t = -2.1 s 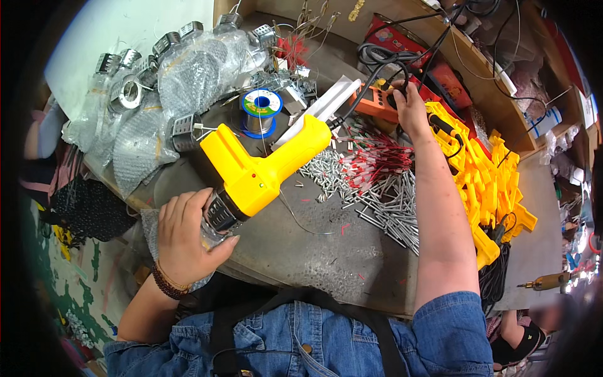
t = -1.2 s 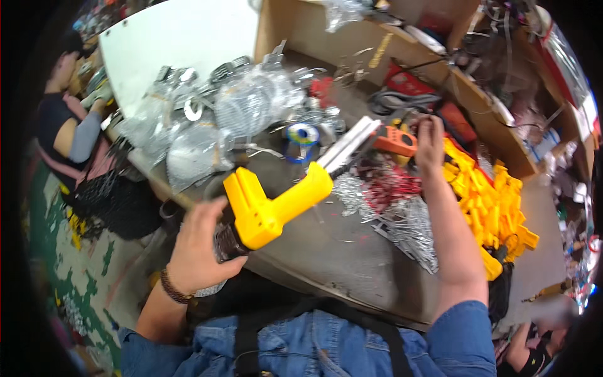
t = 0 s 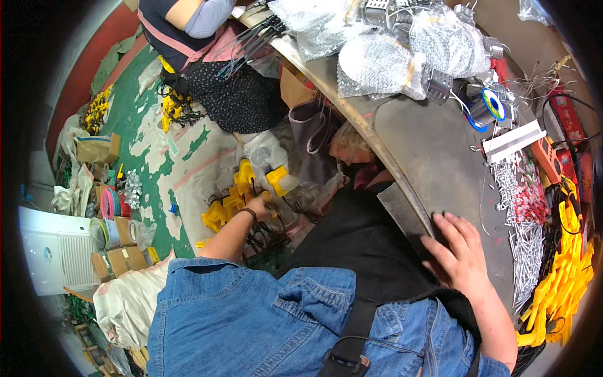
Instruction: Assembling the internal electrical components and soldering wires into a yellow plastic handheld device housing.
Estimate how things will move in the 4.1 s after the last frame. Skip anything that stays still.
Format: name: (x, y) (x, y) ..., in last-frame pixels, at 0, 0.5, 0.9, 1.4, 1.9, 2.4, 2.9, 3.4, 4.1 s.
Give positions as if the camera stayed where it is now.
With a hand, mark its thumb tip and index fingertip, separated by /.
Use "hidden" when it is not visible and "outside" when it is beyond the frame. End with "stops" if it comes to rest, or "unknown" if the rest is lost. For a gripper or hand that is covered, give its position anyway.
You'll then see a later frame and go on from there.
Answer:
bubble-wrapped metal heating head: hidden hidden hidden (431, 31) (417, 19) (518, 190) (471, 230) (471, 238) (479, 240)
black plastic ring: hidden hidden hidden hidden hidden hidden (518, 316) (505, 313) (493, 290)
left hand: (276, 216)/(274, 200) (419, 91)/(430, 63) (396, 79)/(412, 45) (447, 19)/outside outside (512, 286)/(521, 287) (472, 294)/(504, 263) (478, 294)/(485, 287) (478, 297)/(505, 277)
right hand: (430, 263)/(428, 241) (468, 309)/(479, 292) (505, 316)/(517, 305) (487, 322)/(499, 312) (516, 311)/(526, 304) (540, 278)/(544, 276) (506, 327)/(507, 326) (491, 320)/(494, 313) (522, 325)/(526, 322)

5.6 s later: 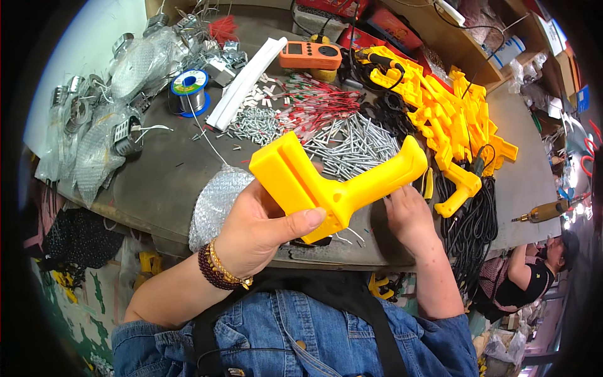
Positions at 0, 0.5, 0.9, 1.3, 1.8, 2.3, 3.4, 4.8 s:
bubble-wrapped metal heating head: (224, 203) (224, 203) (224, 203) (224, 203) (224, 203) (224, 203) (224, 203) (237, 209)
black plastic ring: (318, 241) hidden hidden hidden hidden hidden hidden (325, 225)
yellow plastic housing half: (330, 193) (335, 197) (343, 209) (346, 209) (345, 215) (340, 236) (342, 212) (348, 223)
pair of long silver screws: hidden (373, 226) (373, 242) (369, 246) (463, 285) (395, 242) (361, 236) hidden
left hand: (319, 215)/(311, 166) (317, 207)/(321, 177) (324, 215)/(329, 185) (324, 229)/(329, 180) (334, 249)/(332, 200) (339, 260)/(345, 210) (342, 250)/(340, 199) (320, 252)/(332, 186)
right hand: (387, 200)/(391, 196) (387, 227)/(388, 221) (398, 237)/(391, 235) (392, 251)/(383, 256) (425, 259)/(454, 274) (384, 249)/(433, 244) (381, 267)/(382, 224) (377, 246)/(374, 217)

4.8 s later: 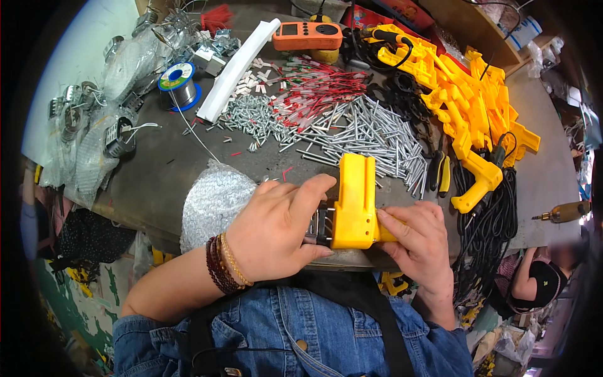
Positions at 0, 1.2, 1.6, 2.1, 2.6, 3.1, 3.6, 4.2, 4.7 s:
bubble-wrapped metal heating head: (226, 207) (224, 209) (224, 212) (223, 216) (230, 216) (228, 216) (227, 216) (228, 215) (214, 205)
yellow plastic housing half: (358, 215) (353, 224) (351, 221) (351, 226) (364, 224) (360, 225) (363, 225) (364, 227) (349, 220)
dark electric screwdriver: (497, 158) (497, 158) (490, 161) (542, 197) (456, 251) (438, 245) (436, 247) (440, 251) (432, 248)
left hand: (317, 253)/(329, 181) (332, 253)/(349, 211) (334, 245)/(350, 205) (338, 255)/(353, 209) (344, 252)/(360, 210) (341, 251)/(358, 208) (344, 250)/(361, 209) (347, 252)/(361, 212) (299, 258)/(316, 197)
right hand: (384, 246)/(379, 214) (531, 199)/(534, 192) (493, 166)/(499, 169) (541, 183)/(542, 172) (491, 249)/(492, 227) (473, 245)/(473, 225) (476, 254)/(467, 225) (477, 264)/(471, 239) (468, 260)/(466, 221)

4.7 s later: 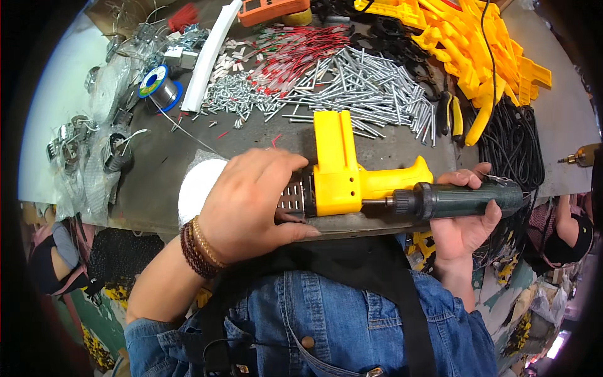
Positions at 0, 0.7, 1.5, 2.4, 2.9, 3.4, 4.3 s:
bubble-wrapped metal heating head: (209, 191) (212, 191) (209, 193) (212, 174) (206, 175) (245, 199) (200, 186)
black plastic ring: (309, 192) (313, 199) (310, 200) (308, 190) (309, 192) (290, 187) (297, 193)
yellow plastic housing half: (349, 179) (355, 185) (350, 188) (347, 182) (348, 184) (346, 154) (330, 211)
dark electric screwdriver: (452, 200) (459, 208) (462, 206) (457, 177) (456, 172) (559, 174) hidden
left hand: (303, 229)/(306, 160) (304, 229)/(310, 170) (304, 232)/(310, 170) (309, 217)/(315, 117) (312, 235)/(317, 115) (244, 215)/(252, 174) (280, 226)/(278, 149)
right hand: (495, 211)/(486, 165) (503, 220)/(497, 173) (509, 220)/(494, 169) (510, 172)/(497, 153) (505, 165)/(490, 148) (555, 169)/(548, 145) (313, 181)/(310, 163)

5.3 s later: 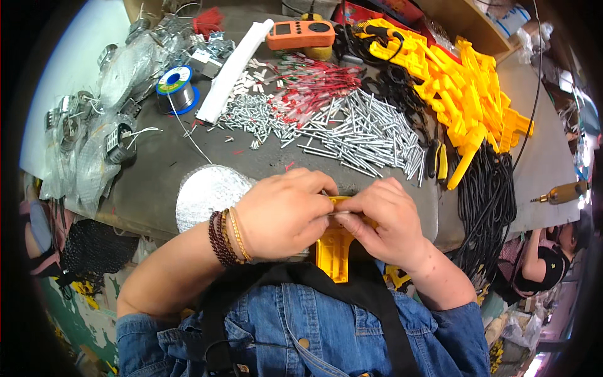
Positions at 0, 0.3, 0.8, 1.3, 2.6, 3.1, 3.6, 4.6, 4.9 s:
bubble-wrapped metal heating head: (215, 198) (199, 196) (199, 195) (200, 196) (205, 194) (204, 195) (203, 195) (199, 193) (196, 196)
yellow plastic housing half: (336, 240) (333, 223) (330, 219) (324, 230) (332, 221) (331, 214) (323, 228) (321, 223) (325, 217)
indicator light with red and black wires: hidden hidden hidden hidden (351, 201) (351, 193) (344, 193) (332, 193) (339, 196)
left hand: (323, 219)/(323, 212) (306, 209)/(305, 205) (307, 209)/(305, 205) (306, 228)/(297, 215) (307, 223)/(300, 210) (307, 221)/(300, 207) (306, 216)/(299, 202) (311, 203)/(299, 196) (320, 189)/(313, 184)
right hand: (342, 221)/(344, 206) (350, 158)/(353, 151) (335, 124)/(328, 113) (350, 219)/(355, 214) (315, 117)/(324, 113) (309, 59)/(300, 52) (348, 204)/(352, 201) (340, 199)/(352, 194) (350, 190)/(354, 181)

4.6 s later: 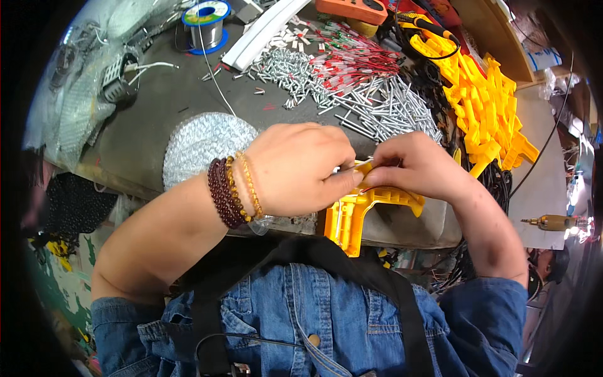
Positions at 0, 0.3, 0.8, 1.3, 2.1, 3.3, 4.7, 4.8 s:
bubble-wrapped metal heating head: (209, 151) (207, 153) (214, 152) (217, 153) (221, 162) stops
indicator light with red and black wires: (366, 174) (374, 179) (385, 172) (389, 171) (355, 161) (352, 157) (373, 176) (374, 177)
left hand: (346, 182)/(332, 172) (357, 168)/(349, 162) (356, 177)/(357, 166) (359, 186)/(361, 176) (240, 33)/(286, 28) (344, 158)/(340, 151) (356, 180)/(357, 171) (363, 181)/(362, 175)
right hand: (371, 182)/(379, 179) (385, 175)/(390, 167) (387, 179)/(389, 167) (390, 177)/(390, 168) (356, 176)/(357, 173) (360, 171)/(356, 163) (381, 183)/(383, 176) (385, 182)/(382, 176)

